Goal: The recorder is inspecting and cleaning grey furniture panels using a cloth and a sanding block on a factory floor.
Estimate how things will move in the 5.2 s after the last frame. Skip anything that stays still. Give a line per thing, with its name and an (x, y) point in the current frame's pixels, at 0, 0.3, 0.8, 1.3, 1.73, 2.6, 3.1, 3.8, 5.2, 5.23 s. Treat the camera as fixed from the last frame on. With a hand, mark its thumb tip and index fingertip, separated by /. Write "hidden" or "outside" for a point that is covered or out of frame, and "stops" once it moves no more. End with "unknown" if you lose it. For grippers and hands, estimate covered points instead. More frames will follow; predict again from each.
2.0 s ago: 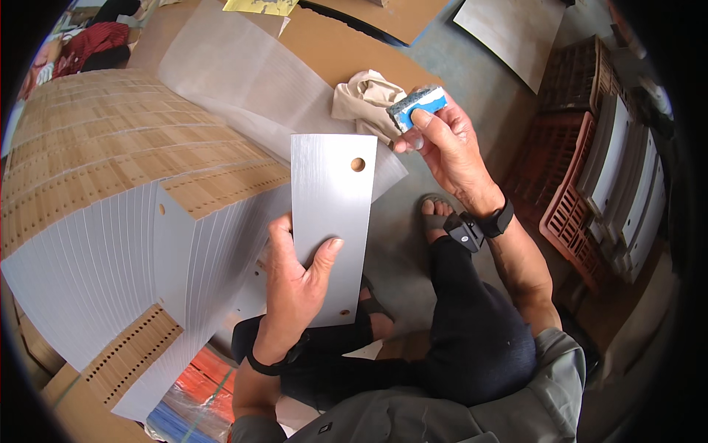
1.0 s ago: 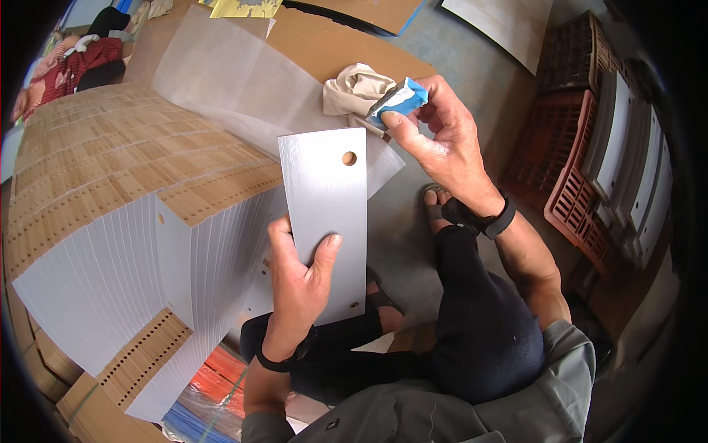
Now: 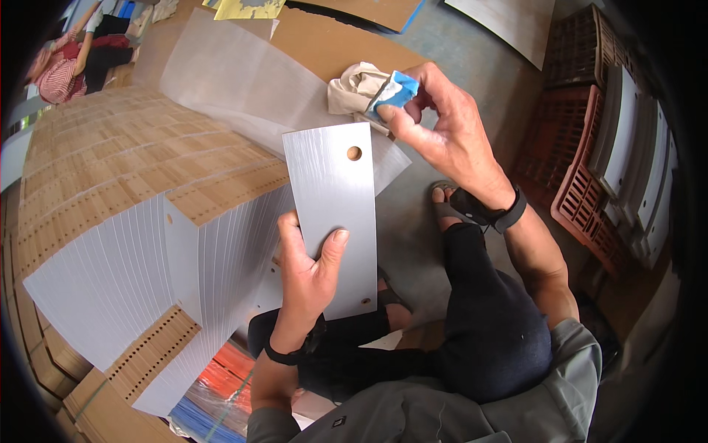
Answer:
grey panel with two holes: (335, 218) (329, 218) (341, 210) (309, 199) (251, 243) (181, 254) stops
blue sanding block: (393, 96) (409, 62) (396, 39) (384, 22) stops
cream cloth: (356, 91) (356, 91) (356, 91) (356, 91) (356, 91) (351, 97) (389, 95) (452, 346) (439, 396) (438, 389)
left hand: (340, 232)/(313, 215) (334, 227)/(311, 213) (321, 219)/(319, 213) (277, 227)/(278, 212) (239, 265)/(240, 244) (206, 286)/(216, 279) (307, 251)/(315, 234) (392, 356)/(431, 296) (277, 285)/(286, 279) (298, 294)/(306, 287)
right hand: (391, 114)/(404, 101) (405, 68)/(410, 67) (399, 5)/outside (463, 166)/(438, 151) (398, 240)/(388, 215) (348, 115)/(341, 81) (406, 92)/(406, 83) (430, 403)/(394, 395) (445, 418)/(411, 414) (449, 413)/(419, 406)

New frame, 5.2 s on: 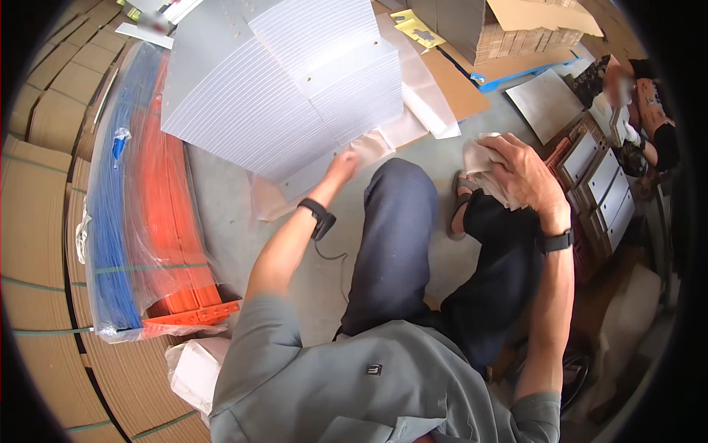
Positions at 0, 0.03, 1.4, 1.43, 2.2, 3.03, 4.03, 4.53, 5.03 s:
cream cloth: (487, 168) (484, 168) (629, 215) (625, 219) (617, 243) (590, 210) (556, 204) (624, 204) (607, 191)
grey panel with two holes: (579, 156) (579, 156) (579, 156) (579, 156) (565, 153) (577, 207) (560, 207) (569, 235) (573, 233)
left hand: (343, 152)/(347, 156) (355, 164)/(359, 169) (560, 168)/(553, 171) (558, 167)/(550, 168) (543, 156)/(536, 155) (501, 217)/(497, 207) (526, 217)/(528, 203) (520, 245)/(519, 233) (529, 244)/(528, 225)
right hand: (497, 164)/(481, 138) (498, 165)/(484, 140) (646, 219)/(640, 208) (645, 225)/(638, 214) (635, 249)/(629, 243) (605, 209)/(599, 218) (558, 227)/(580, 209) (628, 206)/(631, 199) (586, 210)/(624, 192)

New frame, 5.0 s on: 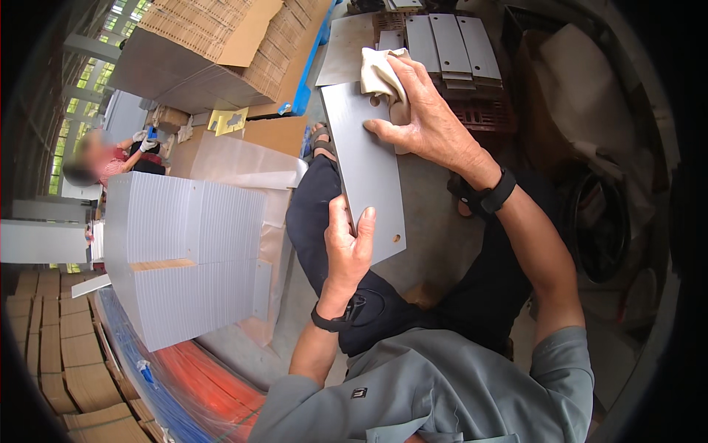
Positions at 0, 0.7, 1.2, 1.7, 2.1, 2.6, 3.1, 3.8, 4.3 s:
cream cloth: (384, 78) (383, 81) (381, 81) (383, 83) (383, 83) (350, 138) (442, 41) (368, 232) (360, 164)
grey panel with two holes: (367, 172) (365, 165) (365, 166) (369, 165) (371, 166) (379, 177) (382, 173) (324, 156) (306, 147)
left hand: (371, 211)/(360, 197) (374, 210)/(361, 196) (375, 208)/(362, 196) (379, 208)/(366, 196) (381, 208)/(369, 194) (381, 206)/(372, 190) (376, 216)/(374, 200) (316, 171)/(324, 157) (308, 168)/(318, 151)
right hand: (375, 126)/(386, 57) (371, 128)/(383, 60) (366, 133)/(380, 61) (366, 133)/(380, 64) (368, 131)/(384, 64) (371, 139)/(346, 121) (441, 40)/(436, 19) (387, 234)/(378, 234) (380, 183)/(361, 168)

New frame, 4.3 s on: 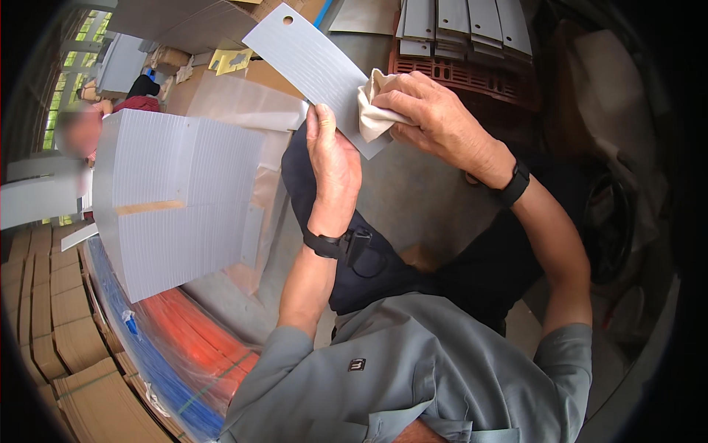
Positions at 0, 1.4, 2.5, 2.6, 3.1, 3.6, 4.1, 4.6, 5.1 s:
cream cloth: (378, 105) (422, 24) (347, 86) (352, 119) (417, 81) (386, 218) (321, 184) (330, 73) (349, 88)
grey panel with two holes: (321, 78) (380, 129) (361, 125) (352, 107) (329, 93) (297, 101) (323, 158) (263, 183) (277, 155)
left hand: (318, 103)/(330, 88) (379, 148)/(430, 139) (315, 106)/(375, 89) (306, 93)/(364, 77) (281, 85)/(343, 61) (249, 89)/(306, 66) (254, 153)/(315, 118) (221, 180)/(280, 142) (276, 151)/(270, 134)
right hand: (398, 129)/(380, 109) (411, 7)/(405, 8) (360, 95)/(349, 80) (368, 133)/(356, 123) (419, 91)/(409, 68) (399, 219)/(382, 209) (331, 172)/(311, 155) (322, 72)/(319, 52) (321, 67)/(328, 80)

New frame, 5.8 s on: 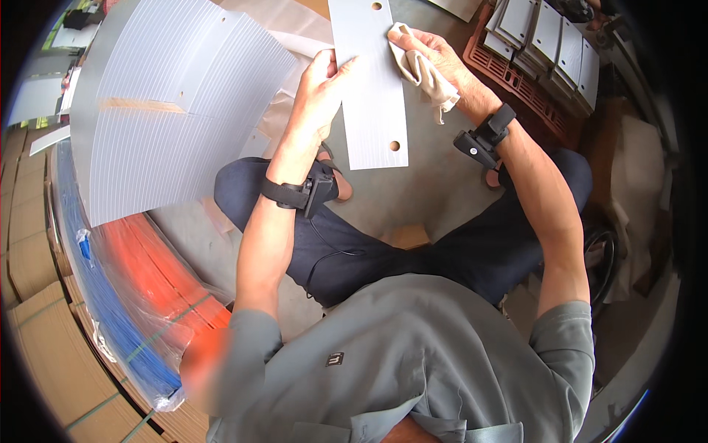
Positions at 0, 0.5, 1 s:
cream cloth: (423, 69) (417, 61) (378, 86)
grey panel with two holes: (371, 78) (365, 72) (334, 70)
left hand: (358, 62)/(358, 56) (349, 60)/(389, 72) (283, 64)/(345, 43)
right hand: (392, 36)/(390, 50) (382, 30)/(380, 43) (359, 57)/(364, 50)

